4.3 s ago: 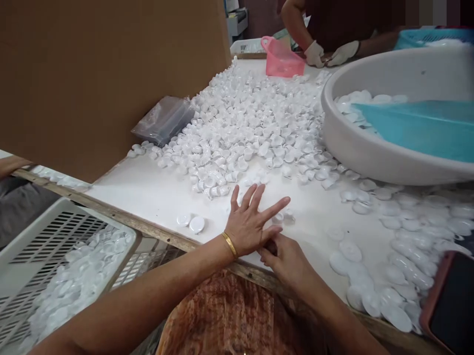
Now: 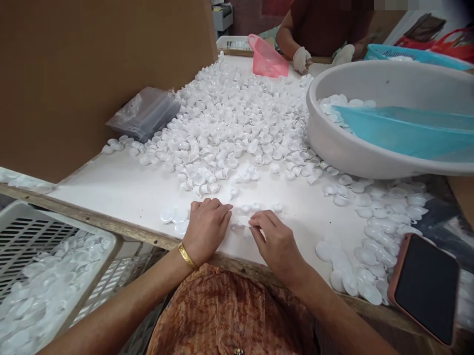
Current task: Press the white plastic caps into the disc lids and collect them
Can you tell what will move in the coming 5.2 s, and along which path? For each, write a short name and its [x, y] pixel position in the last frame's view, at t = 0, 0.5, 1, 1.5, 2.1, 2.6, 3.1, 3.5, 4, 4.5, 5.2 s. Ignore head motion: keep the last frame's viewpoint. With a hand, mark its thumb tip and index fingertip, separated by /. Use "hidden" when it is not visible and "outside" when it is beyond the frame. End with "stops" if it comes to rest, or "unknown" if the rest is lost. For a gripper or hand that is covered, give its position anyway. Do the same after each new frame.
white plastic disc lid: [248, 230] [240, 222] hidden hidden hidden hidden hidden hidden hidden hidden hidden
white plastic disc lid: hidden hidden hidden hidden hidden [325, 246] [267, 230] [242, 208] [243, 201] [248, 205] [242, 204]
left hand: [231, 214]/[234, 212] [237, 217]/[239, 214] [264, 190]/[273, 173] [273, 198]/[281, 181] [265, 192]/[270, 173] [239, 202]/[244, 181] [228, 197]/[238, 185] [233, 201]/[237, 190] [236, 203]/[233, 197] [239, 206]/[237, 205] [241, 183]/[243, 181]
right hand: [254, 226]/[248, 229] [250, 229]/[243, 230] [265, 234]/[257, 228] [271, 227]/[265, 222] [253, 228]/[244, 204] [321, 245]/[319, 231] [272, 225]/[272, 227] [249, 208]/[248, 204] [248, 199]/[247, 196] [252, 201]/[252, 199] [245, 202]/[246, 200]

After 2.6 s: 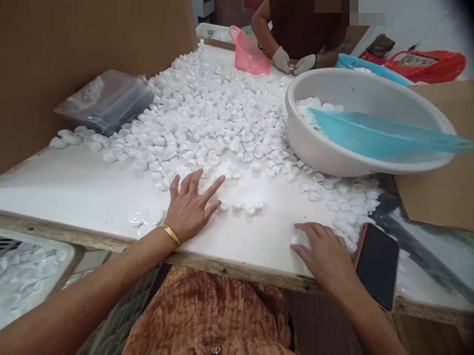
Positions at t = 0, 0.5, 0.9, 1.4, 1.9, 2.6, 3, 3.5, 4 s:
white plastic disc lid: [299, 240] [247, 229] [222, 209] [223, 201] [228, 205] [222, 204] [234, 202] [219, 214] [203, 227]
left hand: [219, 202]/[223, 181] [208, 197]/[218, 184] [212, 202]/[217, 190] [216, 203]/[213, 197] [219, 207]/[217, 205] [220, 183]/[223, 181] [236, 182]/[248, 166] [236, 181]/[253, 166] [208, 184]/[215, 176]
right hand: [296, 239]/[295, 226] [251, 225]/[251, 226] [229, 208]/[228, 204] [229, 199]/[227, 196] [232, 201]/[232, 198] [225, 202]/[227, 200] [231, 207]/[227, 198] [230, 209]/[226, 205] [207, 225]/[205, 223]

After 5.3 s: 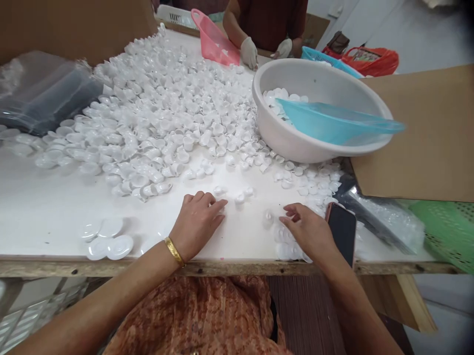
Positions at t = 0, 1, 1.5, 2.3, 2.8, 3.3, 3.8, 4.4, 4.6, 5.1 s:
white plastic disc lid: [268, 218] [220, 209] [221, 212] hidden hidden hidden hidden hidden hidden hidden
white plastic disc lid: hidden hidden hidden hidden [282, 233] [253, 224] [226, 213] hidden hidden hidden
left hand: [220, 214]/[226, 205] [215, 205]/[220, 201] [216, 208]/[218, 209] [238, 187]/[255, 168] [227, 192]/[231, 172] [222, 210]/[225, 211] [219, 200]/[226, 200] [246, 197]/[257, 173] [248, 194]/[257, 174] [240, 201]/[244, 180]
right hand: [283, 217]/[284, 211] [228, 215]/[224, 203] [227, 214]/[223, 207] [232, 217]/[228, 208] [275, 234]/[274, 222] [261, 218]/[255, 215] [230, 212]/[231, 204] [234, 216]/[236, 209] [236, 219]/[236, 215] [268, 226]/[266, 219]

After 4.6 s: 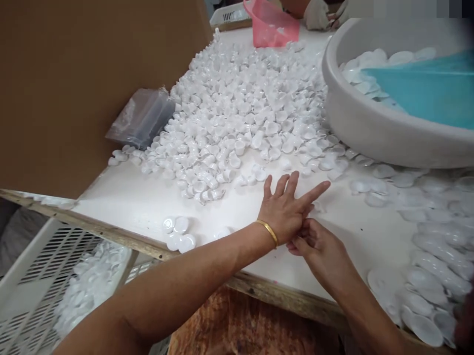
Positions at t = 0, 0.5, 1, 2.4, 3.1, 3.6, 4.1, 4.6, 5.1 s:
white plastic disc lid: hidden hidden [385, 277] [313, 238] hidden hidden [299, 237] [300, 242] [311, 249]
left hand: [311, 207]/[327, 182] [299, 216]/[305, 189] [306, 220]/[307, 210] [309, 225]/[306, 216] [367, 219]/[389, 196] [367, 215]/[391, 195] [297, 165]/[298, 151] [295, 168]/[302, 157] [303, 175]/[307, 158]
right hand: [293, 236]/[292, 230] [343, 259]/[339, 247] [383, 259]/[384, 262] [322, 243]/[315, 234] [335, 250]/[341, 249] [335, 250]/[342, 247] [297, 251]/[294, 232] [302, 259]/[316, 223] [314, 255]/[313, 254]

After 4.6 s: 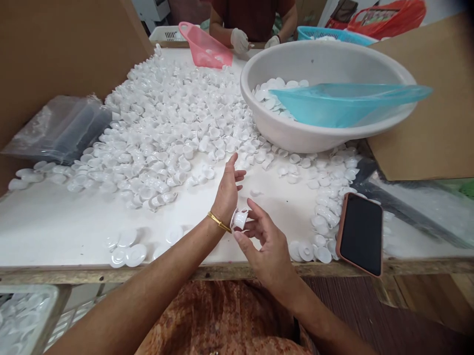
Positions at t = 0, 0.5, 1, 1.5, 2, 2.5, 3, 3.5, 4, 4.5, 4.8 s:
white plastic disc lid: [238, 220] [244, 222] [242, 230] [234, 219] [237, 219] hidden hidden hidden hidden hidden hidden
white plastic disc lid: hidden hidden hidden hidden hidden hidden hidden [318, 226] [305, 226] [274, 211] [272, 208]
small white plastic cap: [255, 192] [255, 192] [255, 192] [255, 192] [255, 192] [255, 192] [255, 192] [255, 192] [255, 192] [265, 214] hidden
left hand: [226, 163]/[236, 155] [230, 166]/[237, 154] [234, 175]/[239, 160] [232, 170]/[243, 167] [241, 211]/[240, 215] [265, 192]/[262, 176] [281, 216]/[277, 207] [304, 232]/[302, 219] [274, 201]/[269, 202] [276, 209]/[270, 209] [278, 209]/[269, 206]
right hand: [238, 231]/[247, 201] [246, 225]/[247, 226] [242, 231]/[244, 242] [244, 220]/[243, 227] [259, 231]/[254, 217] [301, 247]/[296, 241] [307, 242]/[301, 237] [319, 223]/[313, 216] [310, 218]/[303, 211] [282, 223]/[277, 216] [280, 223]/[274, 218]

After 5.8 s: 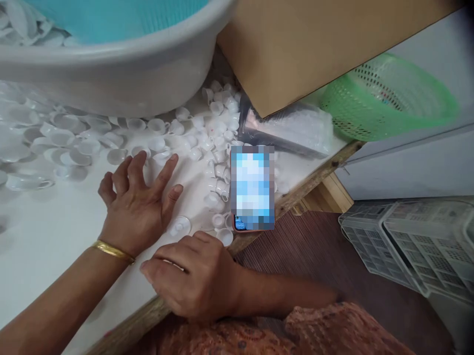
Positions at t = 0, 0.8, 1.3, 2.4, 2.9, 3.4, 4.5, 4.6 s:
white plastic disc lid: [179, 228] [179, 228] hidden [45, 235] [92, 252] [143, 236] [141, 245] hidden
left hand: [177, 187]/[174, 159] [121, 240]/[119, 203] [176, 248]/[182, 232] [14, 248]/[39, 228] [64, 268]/[82, 247] [128, 243]/[138, 234] [125, 214]/[131, 195] [137, 197]/[141, 175]
right hand: [155, 280]/[146, 270] [200, 265]/[190, 257] [215, 238]/[213, 235] [108, 247]/[114, 235] [159, 198]/[164, 202] [244, 239]/[246, 235] [146, 254]/[141, 230] [153, 257]/[149, 242]

